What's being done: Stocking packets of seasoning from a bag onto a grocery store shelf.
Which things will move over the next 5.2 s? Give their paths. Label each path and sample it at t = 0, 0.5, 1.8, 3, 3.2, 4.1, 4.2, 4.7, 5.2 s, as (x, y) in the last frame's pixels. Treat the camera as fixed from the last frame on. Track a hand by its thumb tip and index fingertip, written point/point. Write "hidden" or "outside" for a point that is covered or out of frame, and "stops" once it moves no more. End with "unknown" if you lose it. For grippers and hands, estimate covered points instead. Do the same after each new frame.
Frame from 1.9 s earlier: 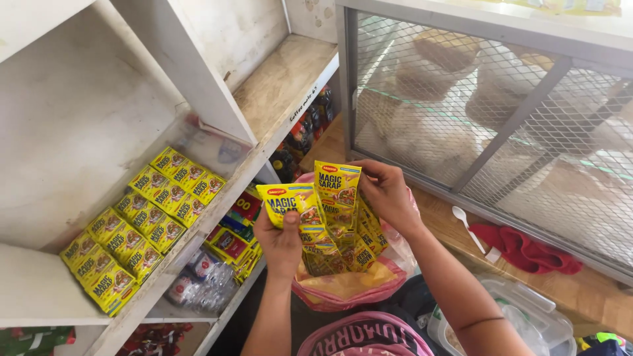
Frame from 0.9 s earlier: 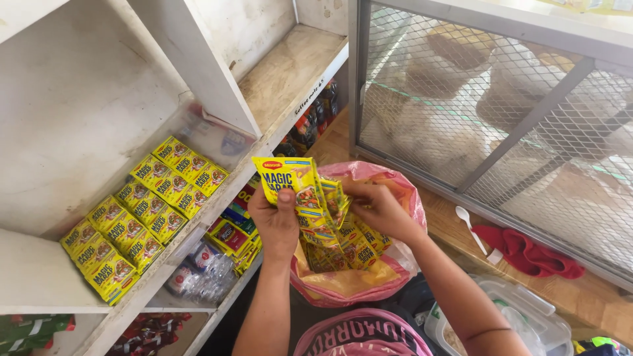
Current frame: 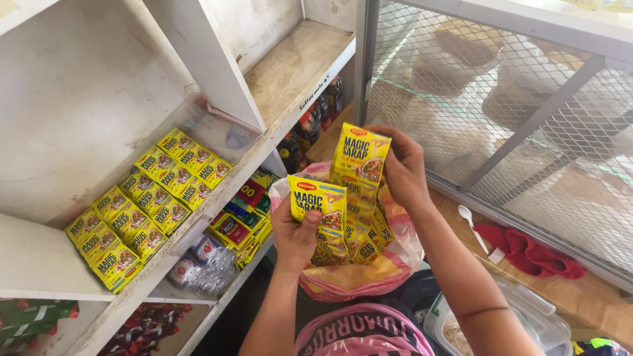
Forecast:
stack of yellow Magic Sarap sachet strips: (321, 216) (318, 214) (310, 189) (333, 180) (337, 178) (286, 154) (271, 147) (200, 201) (270, 212)
yellow Magic Sarap sachet strip: (358, 176) (341, 144) hidden hidden hidden hidden hidden hidden hidden
yellow Magic Sarap sachet strip: hidden hidden hidden hidden hidden hidden hidden (312, 202) (333, 187)
left hand: (316, 212)/(318, 207) (317, 208)/(317, 186) (308, 182)/(293, 168) (331, 185)/(315, 154) (333, 174)/(321, 152) (269, 148)/(271, 135) (242, 153)/(255, 136) (144, 241)/(199, 184) (252, 227)/(271, 210)
right hand: (379, 143)/(367, 129) (368, 96)/(342, 87) (328, 145)/(328, 119) (350, 147)/(349, 142) (357, 143)/(370, 145) (357, 188)/(349, 166) (352, 218)/(348, 198) (345, 205)/(351, 206) (353, 175)/(348, 186)

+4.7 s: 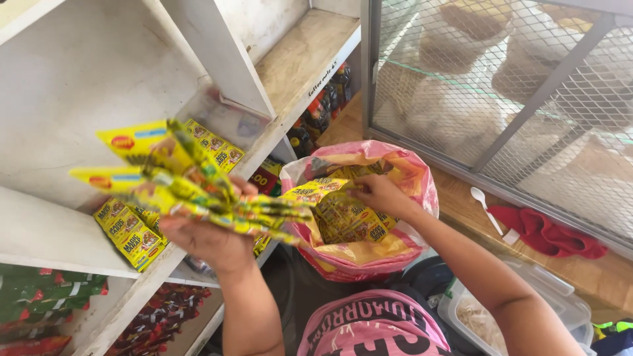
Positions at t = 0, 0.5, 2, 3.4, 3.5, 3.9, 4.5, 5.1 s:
stack of yellow Magic Sarap sachet strips: (203, 188) (273, 200) (307, 189) (301, 184) (287, 180) (231, 125) (241, 119) (235, 122)
yellow Magic Sarap sachet strip: (316, 192) (336, 176) (309, 128) hidden hidden hidden hidden hidden
left hand: (149, 226)/(201, 171) (255, 214)/(274, 198) (301, 190)/(286, 160) (287, 188)/(277, 163) (272, 177)/(267, 158) (203, 110)/(212, 120) (216, 96)/(224, 112) (243, 135)/(229, 125)
right hand: (350, 194)/(356, 195) (356, 163)/(352, 175) (328, 172)/(324, 115) (311, 152)/(300, 133) (293, 144)/(283, 107) (215, 111)/(217, 100) (231, 103)/(233, 97) (231, 101)/(232, 104)

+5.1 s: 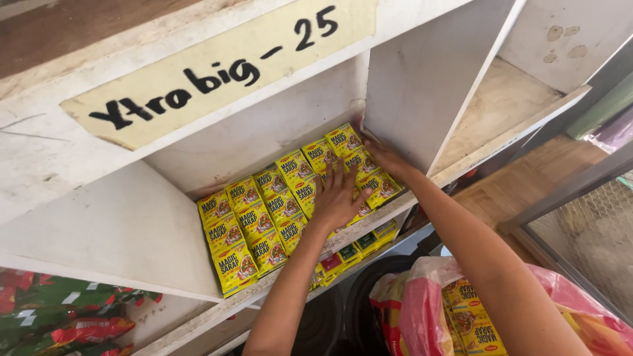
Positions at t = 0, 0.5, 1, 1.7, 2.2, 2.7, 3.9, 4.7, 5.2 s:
stack of yellow Magic Sarap sachet strips: (363, 165) (353, 165) (354, 169) (359, 180) (378, 207) stops
stack of yellow Magic Sarap sachet strips: hidden hidden hidden hidden hidden hidden (541, 337) outside outside
left hand: (369, 186)/(354, 164) (386, 192)/(370, 170) (387, 207)/(380, 175) (387, 181)/(358, 149) (388, 167)/(370, 141) (463, 326)/(465, 324) (518, 292)/(531, 256) outside/(575, 338) outside/(600, 341)
right hand: (366, 140)/(361, 138) (385, 165)/(370, 153) (409, 194)/(393, 171) (420, 209)/(403, 192) (612, 345)/(593, 311) outside outside outside outside

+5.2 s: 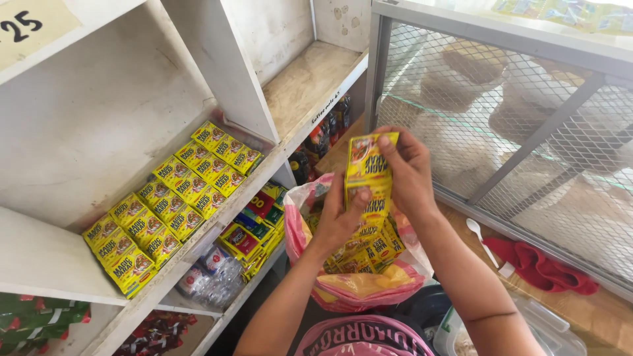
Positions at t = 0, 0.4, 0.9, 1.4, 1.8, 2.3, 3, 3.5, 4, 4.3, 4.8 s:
stack of yellow Magic Sarap sachet strips: (369, 178) (374, 159) (387, 166) (358, 206) (345, 209) (357, 203) (345, 191) (281, 164) (251, 225) (299, 238) (313, 232)
yellow Magic Sarap sachet strip: hidden hidden hidden hidden hidden hidden hidden hidden (330, 232) (340, 208) (335, 185)
left hand: (372, 194)/(367, 173) (355, 221)/(349, 195) (339, 214)/(340, 197) (310, 187)/(327, 170) (330, 197)/(352, 186) (327, 195)/(328, 166) (349, 189)/(341, 181) (266, 176)/(247, 144) (239, 241)/(236, 192) (278, 243)/(284, 214) (298, 225)/(301, 197)
right hand: (382, 139)/(375, 132) (402, 105)/(398, 97) (430, 127)/(427, 117) (415, 234)/(408, 235) (372, 200)/(361, 171) (366, 184)/(358, 174) (378, 185)/(365, 172) (350, 243)/(343, 214) (350, 215)/(349, 213) (363, 187)/(353, 189) (362, 174)/(347, 173)

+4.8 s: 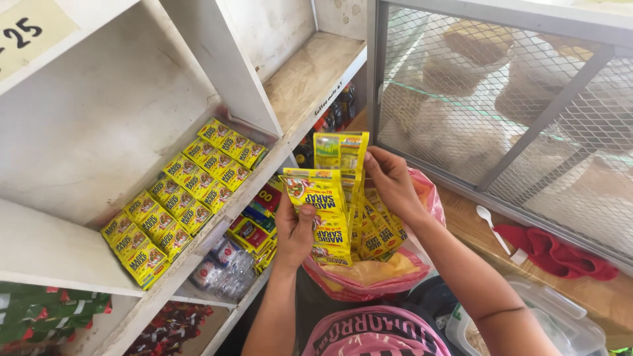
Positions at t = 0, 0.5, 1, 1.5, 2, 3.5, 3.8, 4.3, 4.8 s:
stack of yellow Magic Sarap sachet strips: (320, 213) (320, 218) (308, 207) (328, 209) (324, 209) (270, 209) (231, 217) (179, 229) (122, 236)
yellow Magic Sarap sachet strip: (342, 166) (333, 172) (342, 195) (331, 158) hidden hidden hidden hidden hidden
left hand: (306, 206)/(308, 178) (303, 214)/(306, 189) (284, 199)/(296, 179) (312, 197)/(307, 168) (308, 200)/(309, 175) (287, 209)/(268, 184) (251, 188)/(259, 179) (161, 202)/(181, 211) (130, 228)/(106, 234)
right hand: (369, 154)/(354, 154) (360, 150)/(349, 141) (354, 166)/(342, 150) (345, 139)/(332, 129) (335, 161)/(323, 156) (336, 183)/(334, 191) (327, 214)/(316, 185) (200, 218)/(203, 196) (130, 223)/(147, 216)

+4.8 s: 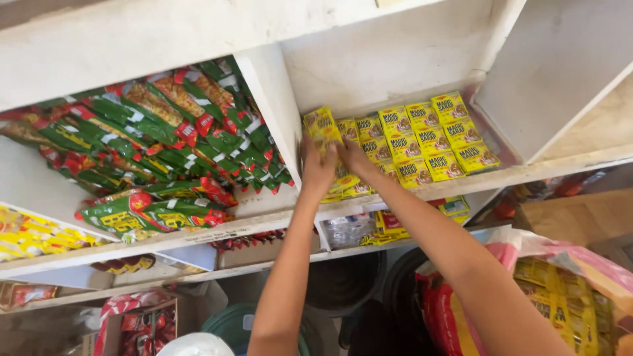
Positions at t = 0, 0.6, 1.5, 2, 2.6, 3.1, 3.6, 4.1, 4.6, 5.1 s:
stack of yellow Magic Sarap sachet strips: (327, 148) (323, 147) (321, 159) (362, 192) stops
yellow Magic Sarap sachet strip: hidden hidden hidden hidden (611, 338) outside outside (630, 285) outside outside
left hand: (332, 144)/(309, 132) (337, 202)/(333, 180) (344, 160)/(322, 140) (552, 240)/(554, 219) outside outside outside (590, 229)/(581, 234) outside/(621, 305) outside
right hand: (330, 137)/(338, 136) (364, 120)/(350, 125) (596, 200)/(570, 203) (538, 302)/(538, 295) outside outside outside outside outside outside

